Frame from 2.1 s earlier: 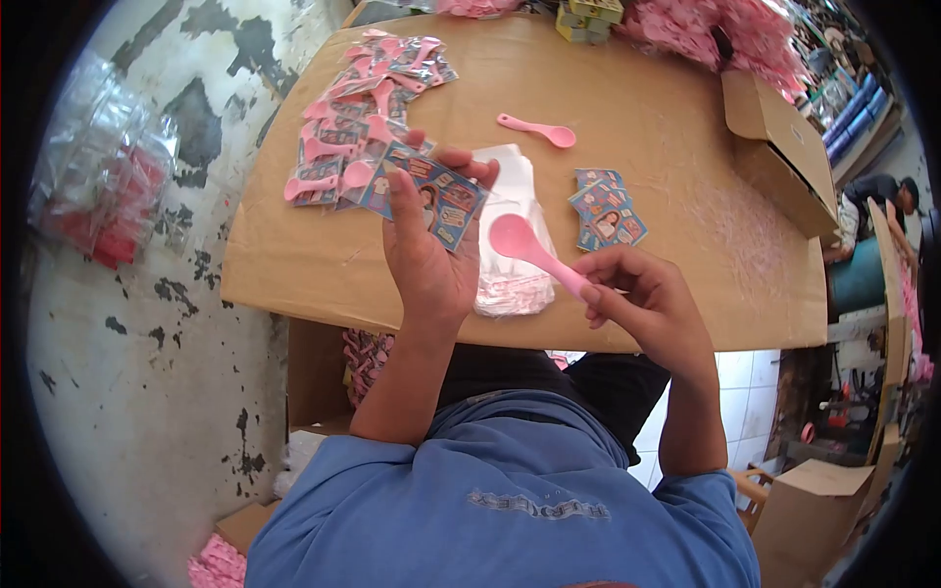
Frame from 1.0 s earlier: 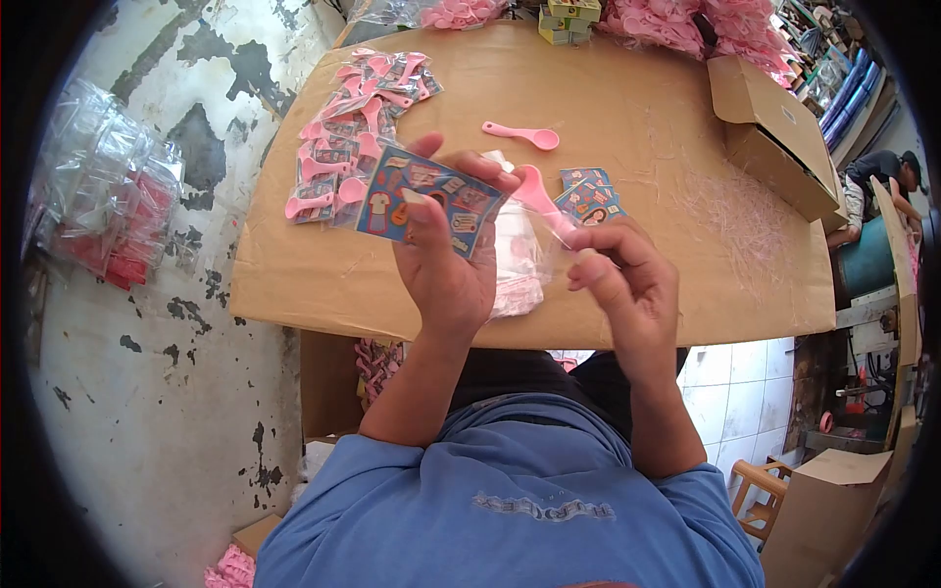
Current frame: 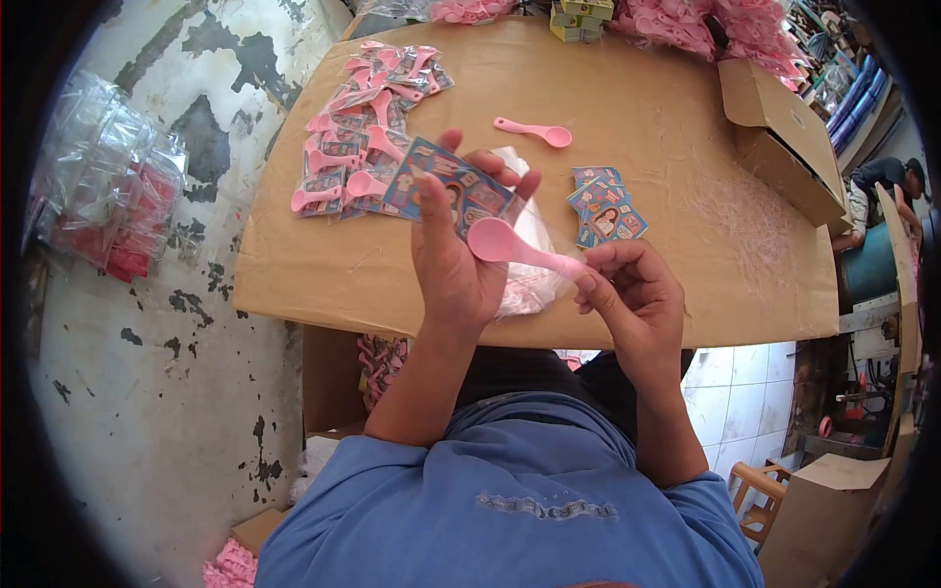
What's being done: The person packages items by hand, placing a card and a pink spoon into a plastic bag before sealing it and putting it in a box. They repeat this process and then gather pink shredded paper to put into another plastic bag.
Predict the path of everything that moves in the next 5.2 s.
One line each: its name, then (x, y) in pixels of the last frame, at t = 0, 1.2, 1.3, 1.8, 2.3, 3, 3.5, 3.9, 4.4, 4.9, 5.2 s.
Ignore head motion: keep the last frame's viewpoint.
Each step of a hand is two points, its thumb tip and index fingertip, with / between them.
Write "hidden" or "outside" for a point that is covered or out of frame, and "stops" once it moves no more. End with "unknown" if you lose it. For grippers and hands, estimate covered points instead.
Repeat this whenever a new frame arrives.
pink plastic spoon: (526, 254) (492, 203) (512, 213) (594, 236) (576, 274) (587, 299) (563, 265) (574, 268) (577, 277) (582, 267) (382, 177)
blue picture card: (448, 191) (493, 214) (515, 222) (579, 263) (563, 291) (575, 312) (558, 283) (572, 285) (578, 295) (577, 279) (381, 181)
clear plastic bag: (465, 203) (510, 239) (533, 254) (586, 246) (575, 272) (584, 291) (560, 276) (573, 282) (579, 292) (578, 277) (382, 178)
left hand: (409, 181)/(450, 134) (483, 175)/(526, 157) (500, 179)/(553, 165) (518, 205)/(555, 179) (587, 264)/(583, 203) (586, 297)/(594, 220) (573, 250)/(580, 220) (563, 249)/(572, 227) (540, 267)/(553, 260) (566, 289)/(574, 243) (383, 196)/(382, 149)
right hand: (588, 279)/(589, 261) (604, 269)/(603, 230) (590, 252)/(576, 217) (597, 259)/(613, 199) (632, 234)/(655, 202) (637, 219)/(643, 204) (716, 244)/(715, 230) (616, 246)/(609, 233) (630, 261)/(624, 268) (608, 265)/(630, 203) (568, 267)/(574, 240)

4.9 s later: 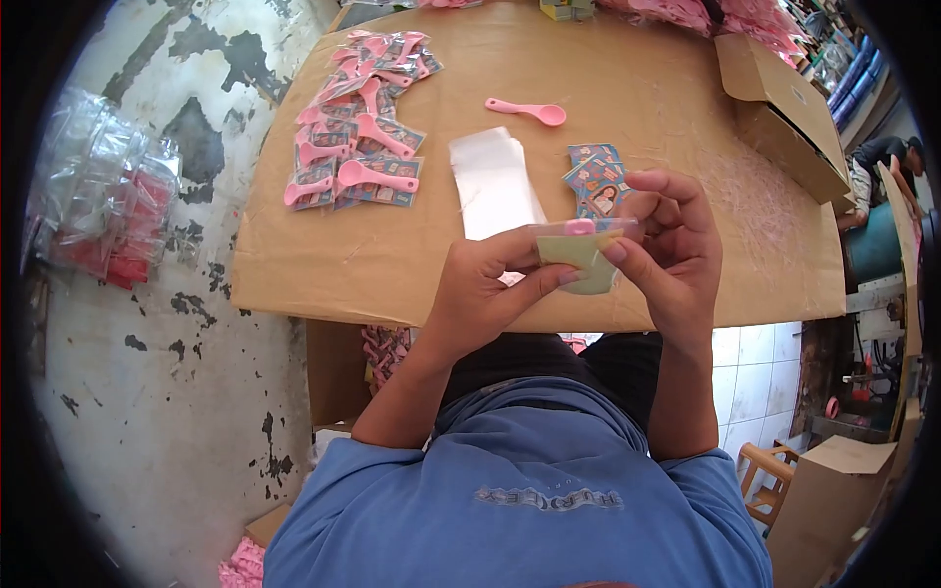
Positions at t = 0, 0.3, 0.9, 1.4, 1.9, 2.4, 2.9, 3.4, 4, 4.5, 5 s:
pink plastic spoon: (581, 247) (370, 164) (336, 192) stops
blue picture card: (576, 260) (370, 168) (345, 193) stops
clear plastic bag: (576, 257) (370, 165) (338, 194) stops
blue picture card: (606, 197) (606, 197) hidden hidden (615, 201) (655, 168) (610, 213) (601, 229) (601, 224) (590, 244) (569, 226)
clear plastic bag: hidden hidden (482, 205) (476, 196) (504, 226) (505, 208) (542, 191) (539, 199) (531, 201) (569, 216) (568, 223)
left hand: (563, 271)/(570, 222) (369, 183)/(365, 135) (433, 231)/(461, 252) (454, 218)/(482, 232) (476, 207)/(493, 188) (488, 183)/(504, 173) (538, 182)/(539, 149) (547, 184)/(543, 148) (539, 180)/(532, 140) (579, 200)/(584, 160) (590, 213)/(588, 163)
right hand: (606, 244)/(627, 178) (566, 248)/(570, 220) (532, 235)/(536, 224) (538, 221)/(537, 212) (628, 205)/(652, 192) (672, 192)/(674, 186) (643, 231)/(633, 221) (639, 242)/(631, 233) (632, 246)/(626, 242) (627, 252)/(619, 246) (605, 248)/(601, 236)

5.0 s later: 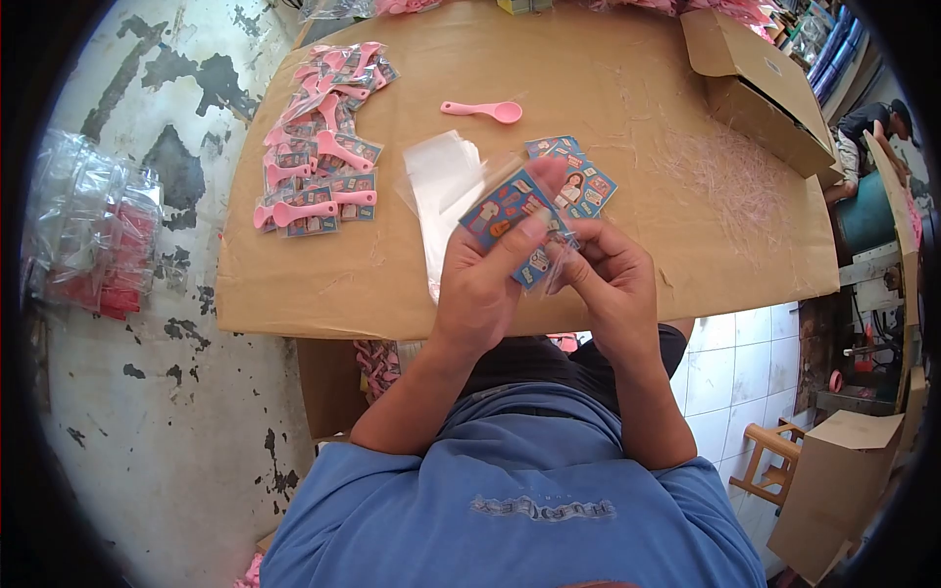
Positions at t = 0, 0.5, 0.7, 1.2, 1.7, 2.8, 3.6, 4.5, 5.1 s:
pink plastic spoon: (484, 110) (484, 110) (484, 110) (484, 110) (484, 110) (530, 202) (455, 222) (518, 222) (526, 267)
blue picture card: (518, 228) (514, 248) (517, 248) (495, 239) (358, 230) (309, 232) (464, 228) (500, 252) (519, 293)
clear plastic bag: (515, 225) (496, 231) (490, 229) (487, 237) (367, 232) (319, 231) (474, 242) (502, 231) (521, 271)
left hand: (533, 214)/(533, 160) (503, 214)/(490, 136) (471, 198)/(455, 127) (501, 219)/(502, 159) (325, 206)/(342, 173) (260, 232)/(282, 190) (430, 197)/(468, 166) (416, 211)/(467, 171) (526, 257)/(505, 188)
right hand: (556, 248)/(553, 235) (544, 263)/(549, 257) (543, 266)/(555, 266) (519, 249)/(556, 250) (497, 223)/(493, 205) (574, 211)/(577, 201) (501, 263)/(527, 205) (506, 239)/(518, 162) (543, 207)/(542, 179)

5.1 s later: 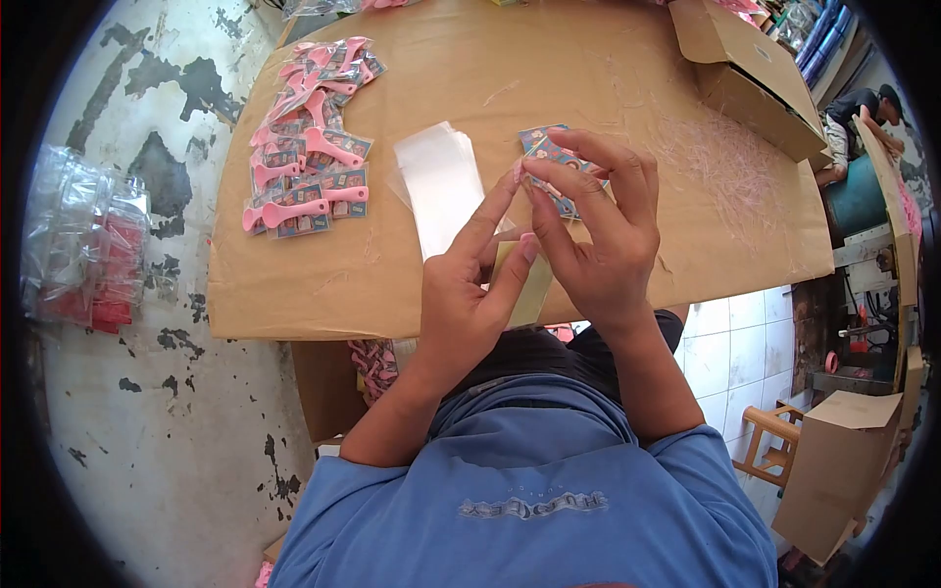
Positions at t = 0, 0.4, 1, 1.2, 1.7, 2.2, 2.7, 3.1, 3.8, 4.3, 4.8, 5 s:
pink plastic spoon: (293, 210) (293, 210) (293, 210) (293, 210) (293, 210) (293, 210) (293, 210) (293, 210) (293, 210) (293, 210) (287, 216) (267, 225)
blue picture card: (300, 212) (300, 212) (300, 212) (300, 212) (300, 212) (300, 212) (300, 212) (300, 212) (300, 212) (300, 212) (291, 218) (272, 226)
clear plastic bag: (296, 212) (296, 212) (296, 212) (296, 212) (296, 212) (296, 212) (296, 212) (296, 212) (296, 212) (296, 212) (291, 217) (270, 228)
pink plastic spoon: (526, 257) (540, 268) (527, 270) (527, 270) (518, 266) (540, 271) (513, 250) (522, 240) (536, 255) (522, 258) (282, 178) (282, 178)
blue picture card: (522, 284) (534, 287) (527, 294) (525, 292) (518, 291) (535, 295) (518, 275) (527, 261) (543, 279) (520, 269) (286, 178) (286, 178)
clear plastic bag: (523, 262) (537, 265) (528, 270) (525, 268) (517, 269) (536, 272) (518, 265) (527, 258) (542, 277) (522, 266) (283, 180) (283, 180)
left hand: (528, 247)/(503, 178) (543, 260)/(526, 184) (522, 256)/(504, 186) (518, 265)/(500, 195) (519, 249)/(495, 179) (538, 262)/(524, 190) (508, 232)/(514, 199) (493, 231)/(498, 199) (475, 256)/(485, 239) (474, 290)/(491, 257) (275, 251)/(269, 210) (245, 278)/(222, 252)
right hand: (545, 195)/(544, 166) (555, 185)/(563, 169) (540, 196)/(533, 171) (535, 193)/(532, 172) (622, 164)/(628, 146) (559, 196)/(560, 179) (680, 180)/(680, 159) (549, 221)/(538, 206) (577, 243)/(564, 244) (529, 265)/(523, 216) (467, 267)/(449, 235) (494, 22)/(505, 13)

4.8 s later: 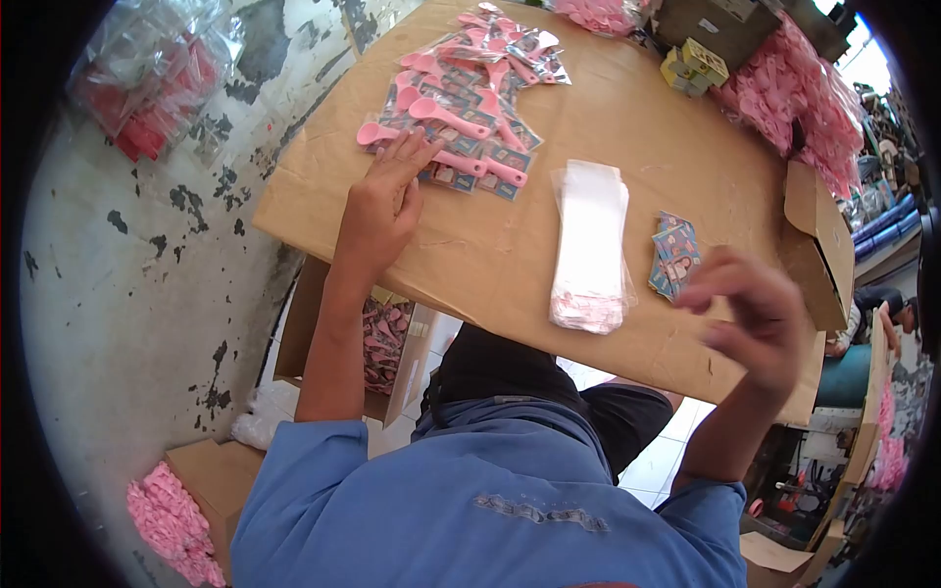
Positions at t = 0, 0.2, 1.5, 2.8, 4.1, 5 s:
large bunch of bagged pink spoons: (453, 129) (453, 129) (293, 271) hidden hidden hidden
small bunch of bagged pink spoons: (504, 47) (504, 47) (504, 47) (504, 47) (511, 56) (362, 242)
left hand: (411, 183)/(435, 141) (364, 191)/(352, 148) (243, 327)/(258, 290) (438, 362)/(439, 334) (553, 49)/(528, 21) (397, 242)/(392, 187)
right hand: (708, 327)/(701, 298) (721, 136)/(721, 127) (259, 324)/(245, 264) (489, 326)/(494, 308) (588, 367)/(589, 351) (587, 356)/(590, 345)

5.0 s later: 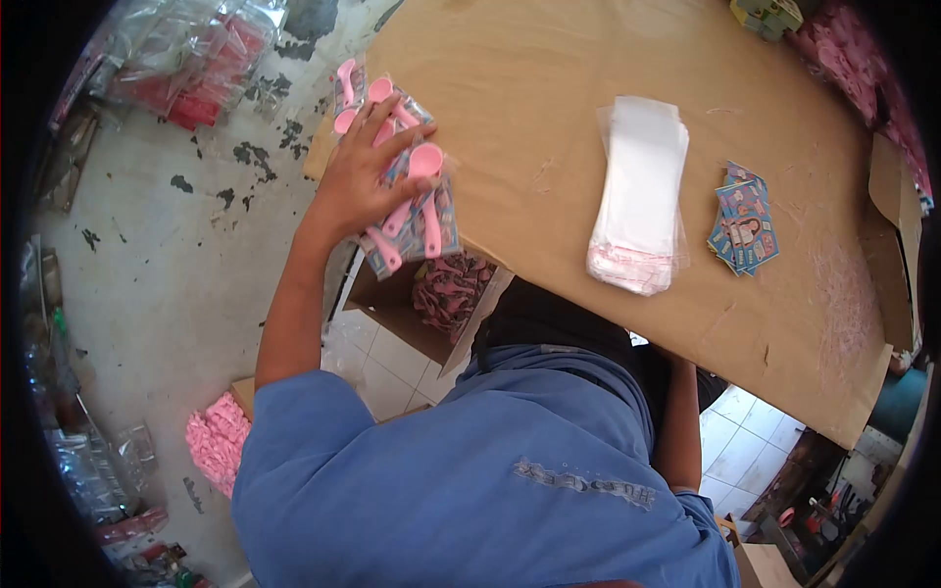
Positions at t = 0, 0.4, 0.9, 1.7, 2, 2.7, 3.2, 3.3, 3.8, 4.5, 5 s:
small bunch of bagged pink spoons: (400, 184) (366, 264) hidden hidden hidden hidden hidden hidden hidden hidden hidden
single bagged pink spoon with card: (348, 85) (348, 87) (348, 87) (330, 201) hidden hidden hidden hidden hidden hidden hidden
left hand: (428, 183)/(424, 128) (381, 283)/(374, 245) (306, 215)/(305, 207) (334, 245)/(338, 216) (422, 278)/(423, 256) (515, 245)/(514, 232) (524, 247)/(523, 233) (528, 247)/(527, 233) (540, 247)/(538, 233) (546, 244)/(547, 228) (558, 245)/(559, 229)
right hand: (649, 316)/(654, 304) (637, 319)/(642, 308) (629, 324)/(636, 313) (646, 320)/(654, 300) (642, 322)/(649, 302) (773, 483)/(770, 450) (824, 397)/(855, 372) (834, 394)/(864, 369) (856, 330)/(876, 310) (888, 358)/(896, 333) (865, 370)/(879, 354)

